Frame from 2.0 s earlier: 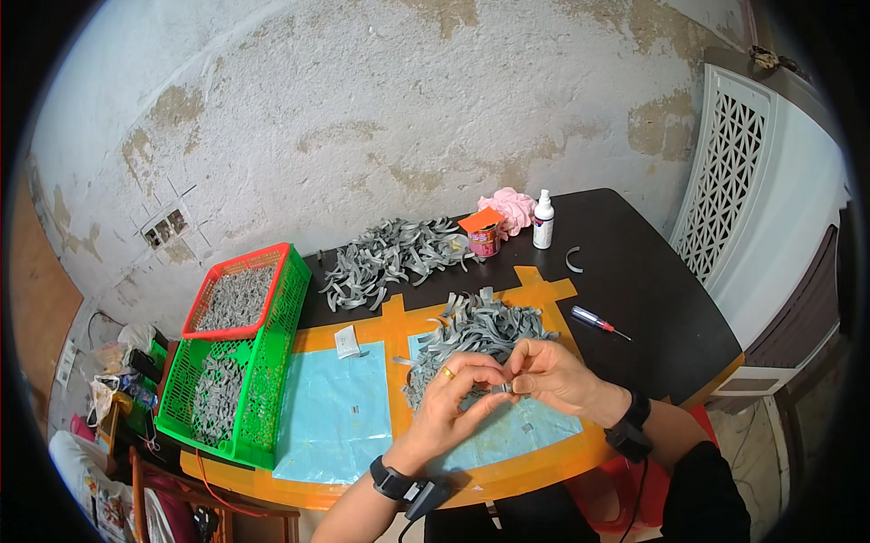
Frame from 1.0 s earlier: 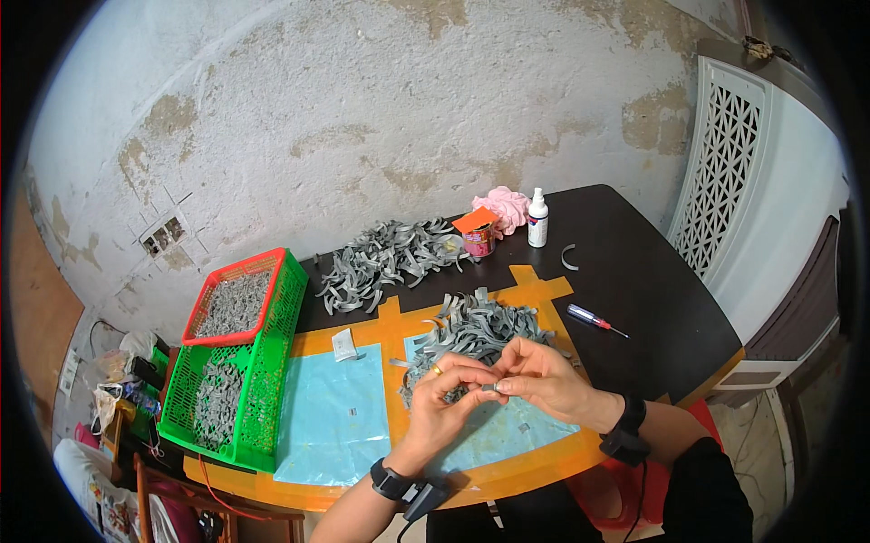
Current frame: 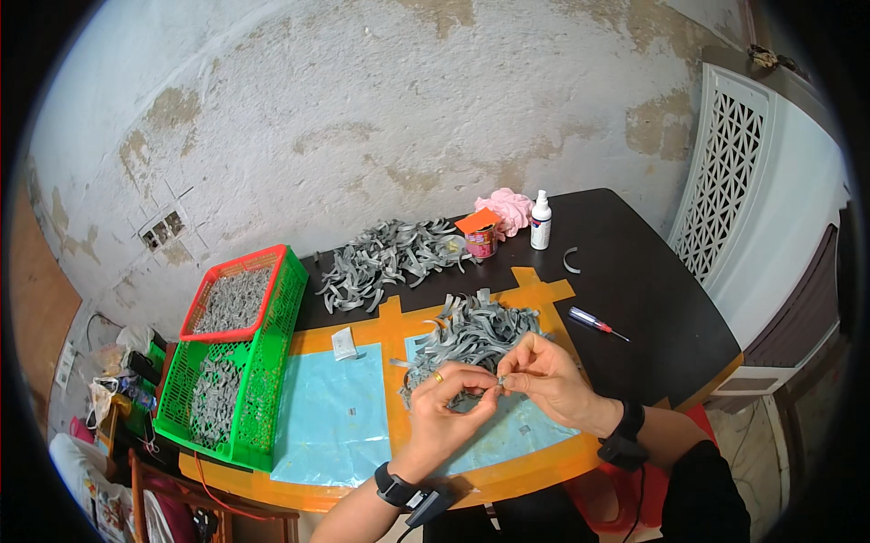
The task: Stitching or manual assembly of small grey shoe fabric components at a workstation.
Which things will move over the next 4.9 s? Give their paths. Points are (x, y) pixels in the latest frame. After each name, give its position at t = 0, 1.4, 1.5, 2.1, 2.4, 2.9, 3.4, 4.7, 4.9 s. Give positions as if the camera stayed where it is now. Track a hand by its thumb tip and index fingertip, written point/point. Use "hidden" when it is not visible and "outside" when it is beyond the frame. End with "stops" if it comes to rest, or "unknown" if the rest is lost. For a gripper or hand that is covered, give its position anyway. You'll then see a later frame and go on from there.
left hand: (495, 390)/(493, 385) (502, 401)/(501, 389) (501, 401)/(501, 388) (496, 388)/(489, 380) (496, 392)/(489, 385) (496, 401)/(488, 395) (500, 398)/(490, 375) (232, 340)/(221, 333) (463, 376)/(459, 366)
right hand: (511, 380)/(527, 364) (511, 390)/(513, 369) (510, 391)/(512, 370) (512, 384)/(522, 362) (511, 386)/(523, 368) (515, 391)/(519, 362) (511, 390)/(515, 361) (508, 375)/(506, 371) (514, 357)/(516, 351)

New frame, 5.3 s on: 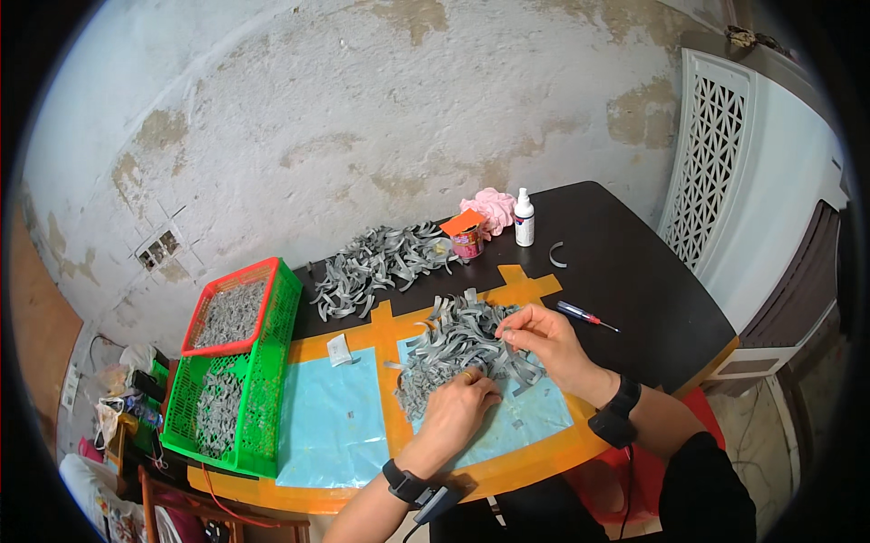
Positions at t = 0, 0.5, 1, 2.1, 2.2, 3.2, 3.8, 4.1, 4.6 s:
small grey fabric strip: (506, 341) (498, 347) (486, 371) (489, 372) (489, 372) (492, 374) (492, 384) stops
left hand: (499, 399)/(497, 392) (485, 410)/(491, 401) (479, 372)/(485, 366) (478, 372)/(483, 363) (478, 373)/(483, 364) (482, 381)/(488, 371) (483, 382)/(486, 371) (486, 388)/(489, 381) (488, 389)/(489, 383)
right hand: (511, 337)/(513, 333) (511, 338)/(513, 333) (499, 370)/(499, 366) (503, 370)/(494, 362) (503, 370)/(494, 362) (499, 378)/(497, 363) (511, 383)/(502, 382) (513, 392)/(507, 391) (506, 384)/(503, 383)

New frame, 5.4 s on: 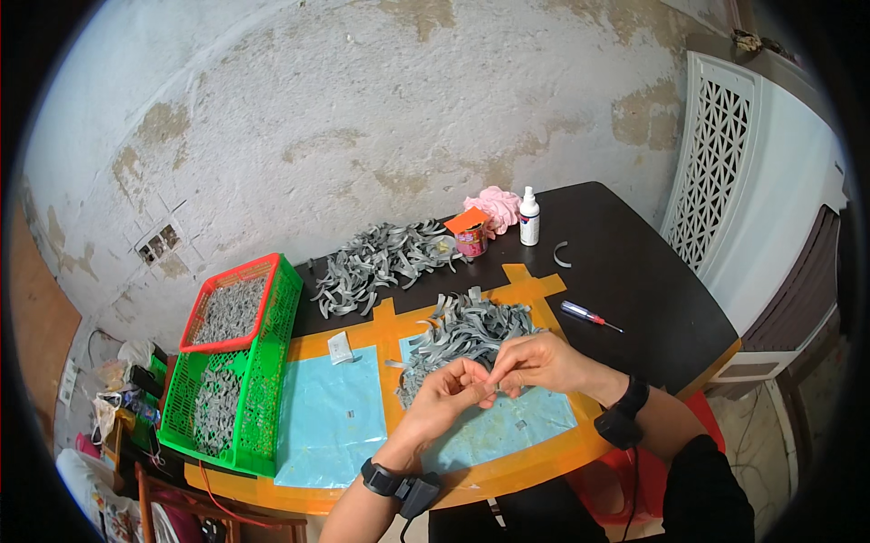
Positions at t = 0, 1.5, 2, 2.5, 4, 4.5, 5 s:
right hand: (505, 381)/(496, 379) (500, 376)/(486, 361) (504, 376)/(502, 371) (508, 384)/(510, 382) (501, 382)/(502, 369) stops

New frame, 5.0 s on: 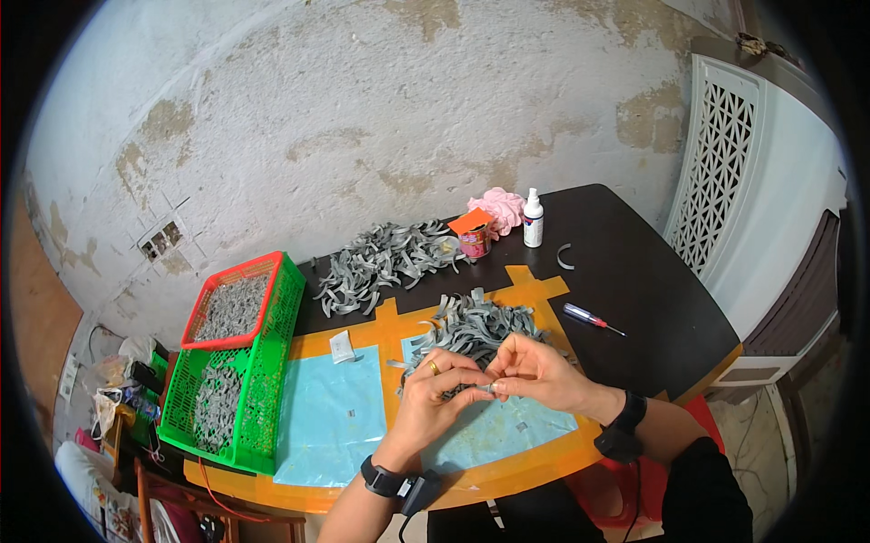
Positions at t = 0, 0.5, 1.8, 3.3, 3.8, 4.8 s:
left hand: (489, 394)/(488, 377) (494, 397)/(491, 384) (490, 392)/(487, 382) (479, 391)/(483, 383) (492, 395)/(491, 389) (492, 390)/(479, 393)

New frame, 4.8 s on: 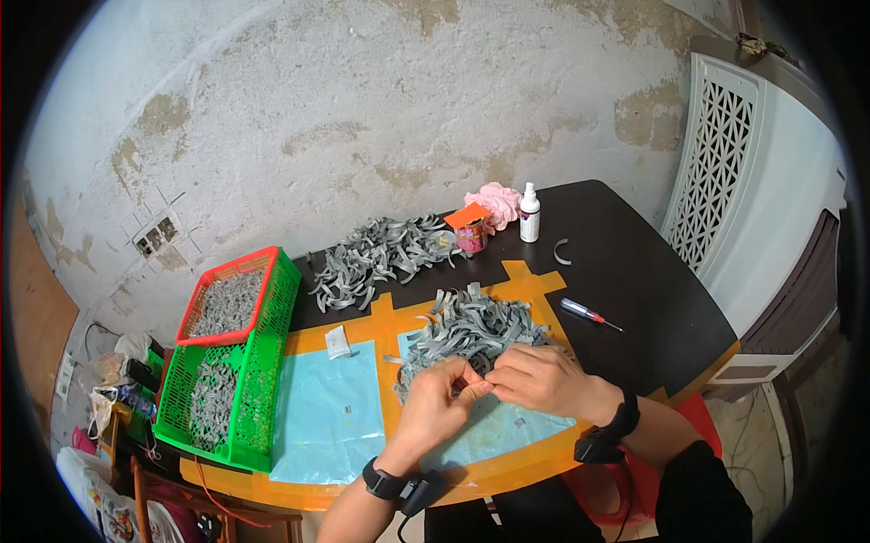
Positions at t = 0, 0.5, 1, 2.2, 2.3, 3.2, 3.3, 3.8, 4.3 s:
small grey fabric strip: hidden hidden hidden hidden hidden (495, 359) (496, 360) (488, 371) (482, 374)
left hand: (489, 386)/(476, 389) (256, 335)/(258, 332) (415, 353)/(416, 342) (228, 347)/(226, 339) (342, 343)/(340, 330) (438, 421)/(431, 412) (440, 420)/(435, 412) (460, 369)/(466, 358) (470, 376)/(475, 366)
right hand: (500, 387)/(501, 378) (506, 371)/(498, 361) (507, 367)/(508, 363) (500, 368)/(505, 362) (503, 364)/(507, 359) (502, 358)/(500, 354) (503, 358)/(500, 355) (500, 367)/(497, 368) (498, 369)/(490, 367)

